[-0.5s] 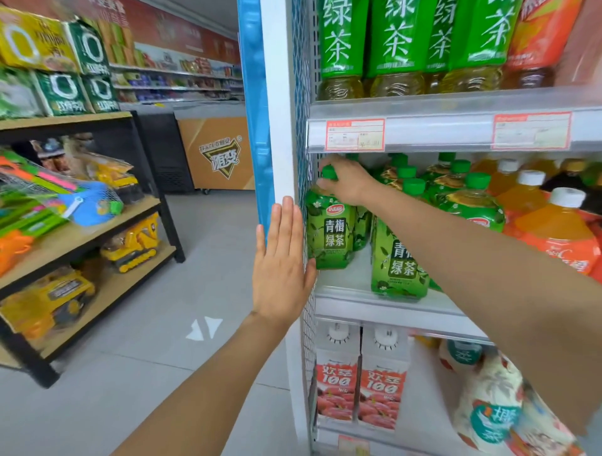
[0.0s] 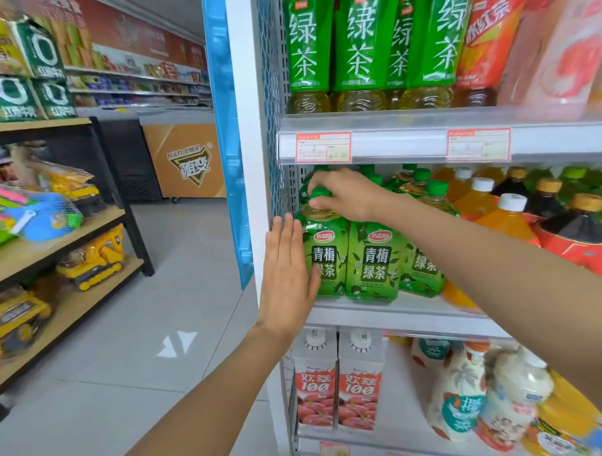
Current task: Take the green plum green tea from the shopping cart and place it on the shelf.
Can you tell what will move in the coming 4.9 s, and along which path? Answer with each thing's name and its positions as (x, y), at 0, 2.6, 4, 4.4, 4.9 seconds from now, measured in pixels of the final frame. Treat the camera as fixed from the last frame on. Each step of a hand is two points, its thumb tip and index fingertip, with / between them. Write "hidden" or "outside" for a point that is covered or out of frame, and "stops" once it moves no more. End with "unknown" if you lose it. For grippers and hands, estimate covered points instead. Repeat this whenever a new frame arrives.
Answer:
left hand: (314, 259)/(294, 222) (344, 259)/(323, 218) (398, 266)/(374, 212) stops
right hand: (308, 202)/(310, 189) (353, 192)/(356, 185) (434, 207)/(422, 203) (435, 209)/(422, 200) (423, 178)/(420, 166)

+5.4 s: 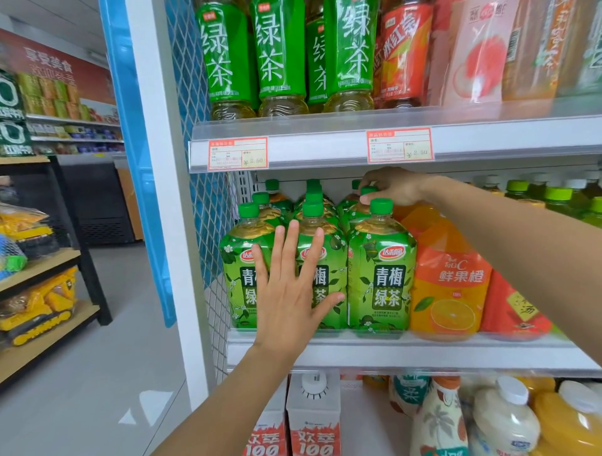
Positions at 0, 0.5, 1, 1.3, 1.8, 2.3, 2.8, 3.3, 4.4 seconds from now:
yellow-capped green tea bottle: (227, 53) (227, 53) (227, 53) (227, 53) (227, 53) (226, 50) (233, 65) (235, 59) (229, 50)
yellow-capped green tea bottle: (280, 49) (280, 49) (280, 49) (280, 49) (280, 44) (282, 46) (279, 42) (278, 35) (272, 19)
yellow-capped green tea bottle: (351, 43) (351, 43) (351, 43) (351, 43) (346, 35) (332, 33) outside outside (328, 4)
left hand: (344, 287)/(315, 228) (344, 286)/(315, 228) (329, 261)/(312, 221) (318, 142)/(307, 106) (286, 89)/(263, 37) (291, 82)/(249, 24) (236, 75)/(189, 41) (252, 74)/(204, 54) (288, 93)/outside
right hand: (358, 197)/(361, 191) (358, 202)/(353, 198) (396, 217)/(381, 196) (387, 71)/(380, 70) (322, 64)/(356, 30) (328, 73)/(340, 47) (260, 58)/outside (281, 41)/outside (313, 72)/(342, 38)

